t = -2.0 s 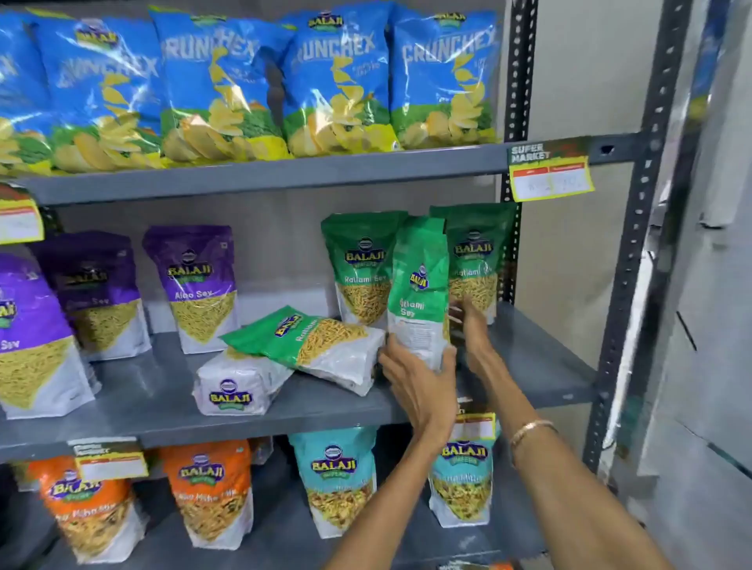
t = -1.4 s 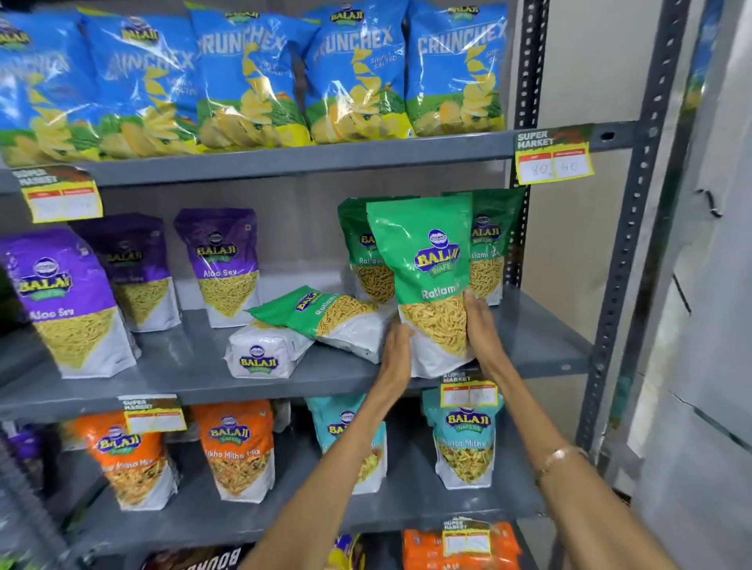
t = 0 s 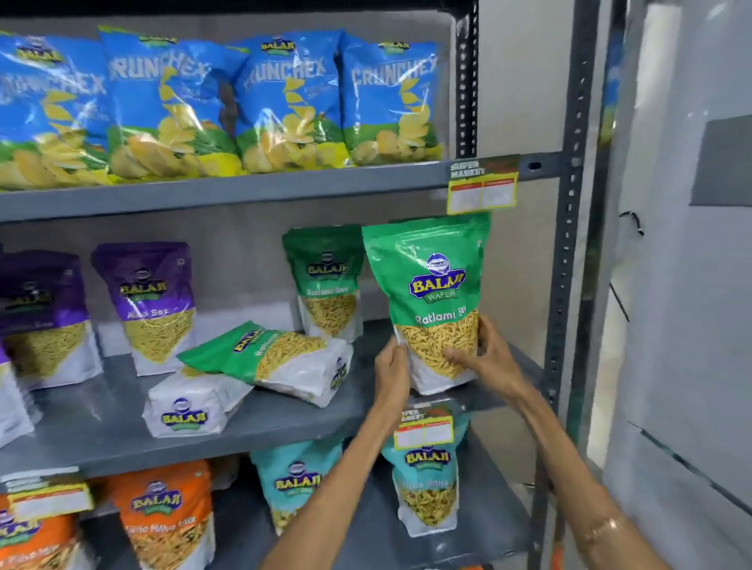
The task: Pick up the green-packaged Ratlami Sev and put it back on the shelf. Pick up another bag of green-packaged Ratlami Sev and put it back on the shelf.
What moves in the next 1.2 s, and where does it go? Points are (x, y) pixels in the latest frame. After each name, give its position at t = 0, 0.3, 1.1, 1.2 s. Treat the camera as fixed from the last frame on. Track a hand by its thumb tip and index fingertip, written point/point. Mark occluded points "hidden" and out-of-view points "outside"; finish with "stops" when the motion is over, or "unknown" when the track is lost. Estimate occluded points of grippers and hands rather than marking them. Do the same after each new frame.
green Ratlami Sev bag: (432, 301) (458, 292) stops
left hand: (403, 352)/(422, 345) (426, 335)/(432, 319) (270, 367)/(260, 377) (287, 355)/(276, 377)
right hand: (443, 357)/(461, 318) (460, 339)/(478, 306) (323, 324)/(314, 326) (304, 321)/(306, 328)

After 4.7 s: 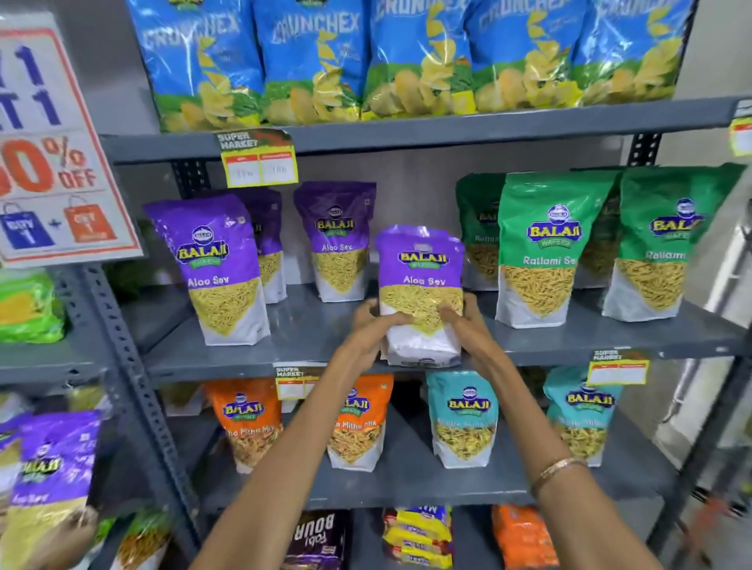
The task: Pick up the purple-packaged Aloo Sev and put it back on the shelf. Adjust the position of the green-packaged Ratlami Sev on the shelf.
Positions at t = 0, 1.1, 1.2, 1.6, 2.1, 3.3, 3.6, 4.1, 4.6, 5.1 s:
purple Aloo Sev bag: (421, 294) (377, 288) (364, 274) (336, 268) (337, 269) (330, 266) stops
left hand: (415, 326)/(404, 314) (365, 358)/(343, 314) (352, 337)/(327, 293) (326, 313)/(304, 289) (325, 338)/(308, 302) (325, 335)/(295, 293) (408, 333)/(405, 321) (538, 323)/(494, 286) (516, 327)/(506, 294) (524, 324)/(486, 283)
right hand: (440, 308)/(449, 303) (405, 332)/(406, 306) (386, 312)/(394, 287) (351, 295)/(359, 284) (339, 324)/(351, 291) (341, 323)/(370, 296) (440, 342)/(435, 341) (540, 304)/(562, 291) (544, 315)/(553, 290) (547, 314)/(565, 281)

